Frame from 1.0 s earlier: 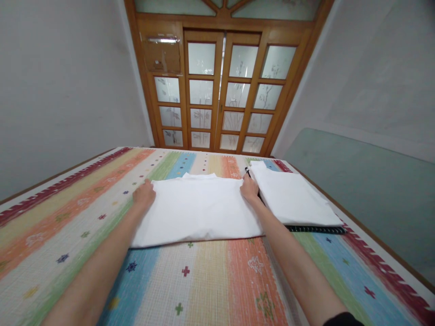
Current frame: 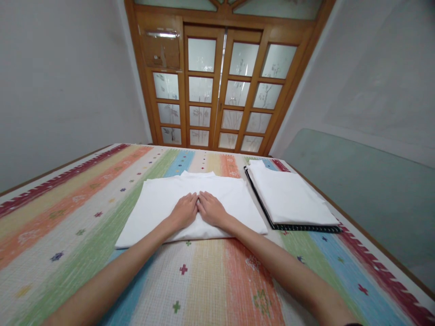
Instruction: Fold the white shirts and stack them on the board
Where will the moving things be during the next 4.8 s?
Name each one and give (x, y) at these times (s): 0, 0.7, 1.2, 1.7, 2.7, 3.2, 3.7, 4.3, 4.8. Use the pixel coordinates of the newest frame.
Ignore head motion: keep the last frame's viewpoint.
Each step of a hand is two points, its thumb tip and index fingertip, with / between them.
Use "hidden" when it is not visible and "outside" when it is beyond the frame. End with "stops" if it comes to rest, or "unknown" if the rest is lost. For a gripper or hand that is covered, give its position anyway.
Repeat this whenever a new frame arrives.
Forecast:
left hand: (197, 205)/(198, 199) (157, 226)/(163, 208) (202, 227)/(199, 208) (168, 204)/(163, 193) (153, 183)/(150, 179) (154, 180)/(151, 182) (152, 178)/(149, 178) stops
right hand: (199, 204)/(197, 197) (233, 221)/(230, 207) (202, 218)/(199, 205) (230, 189)/(235, 183) (235, 183)/(237, 179) (237, 180)/(235, 179) stops

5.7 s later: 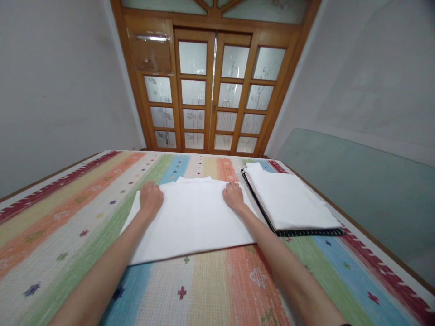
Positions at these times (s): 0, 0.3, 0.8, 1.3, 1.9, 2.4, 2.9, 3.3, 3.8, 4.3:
left hand: (159, 191)/(159, 189) (191, 197)/(191, 189) (196, 201)/(191, 189) (193, 200)/(189, 189) (175, 202)/(171, 193) (222, 255)/(219, 220) (215, 254)/(219, 226) (207, 253)/(216, 231) (195, 248)/(205, 233) (171, 224)/(178, 220)
right hand: (225, 189)/(225, 187) (201, 196)/(199, 188) (204, 194)/(205, 186) (222, 191)/(227, 184) (227, 191)/(233, 184) (188, 188)/(192, 178) (189, 186)/(192, 180) (195, 187)/(196, 179) (209, 188)/(209, 179) (213, 190)/(216, 181)

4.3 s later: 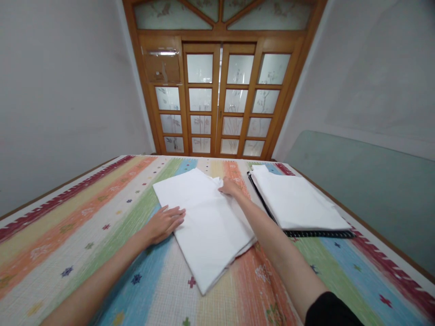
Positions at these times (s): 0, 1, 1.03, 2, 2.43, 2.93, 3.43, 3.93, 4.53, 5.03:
white shirt: (204, 214) (198, 213) (199, 213) (201, 210) (201, 206) (207, 210) (204, 223) (205, 223) (205, 223) (206, 227)
left hand: (182, 221)/(187, 217) (177, 207)/(172, 199) (176, 206)/(172, 199) (167, 191)/(164, 193) (167, 181)/(161, 186) (169, 167)/(172, 179) (183, 197)/(177, 201) (204, 206)/(203, 198) (203, 237)/(205, 214) (201, 235)/(204, 215)
right hand: (220, 191)/(223, 182) (221, 196)/(216, 187) (220, 196)/(216, 187) (227, 182)/(225, 177) (234, 172)/(235, 171) (243, 164)/(246, 166) (230, 196)/(235, 198) (213, 205)/(212, 195) (231, 211)/(232, 198) (219, 262)/(209, 238)

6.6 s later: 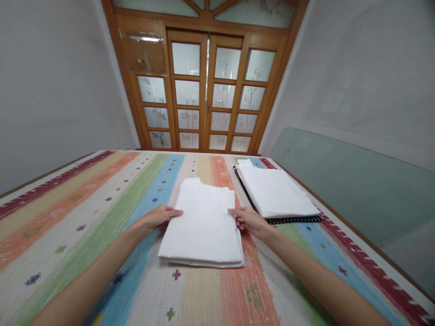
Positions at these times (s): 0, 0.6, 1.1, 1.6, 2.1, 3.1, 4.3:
white shirt: (203, 222) (208, 227) (219, 226) (277, 180) (277, 184) (276, 189) (278, 188)
left hand: (186, 213)/(181, 218) (188, 219)/(188, 218) (199, 218)/(197, 206) (259, 178)/(250, 168) (262, 186)/(252, 174) (257, 186)/(249, 173) (287, 230)/(290, 218)
right hand: (226, 211)/(232, 215) (229, 217)/(229, 212) (242, 221)/(235, 202) (292, 175)/(293, 166) (291, 180)/(292, 173) (291, 186)/(295, 182) (250, 172)/(248, 165)

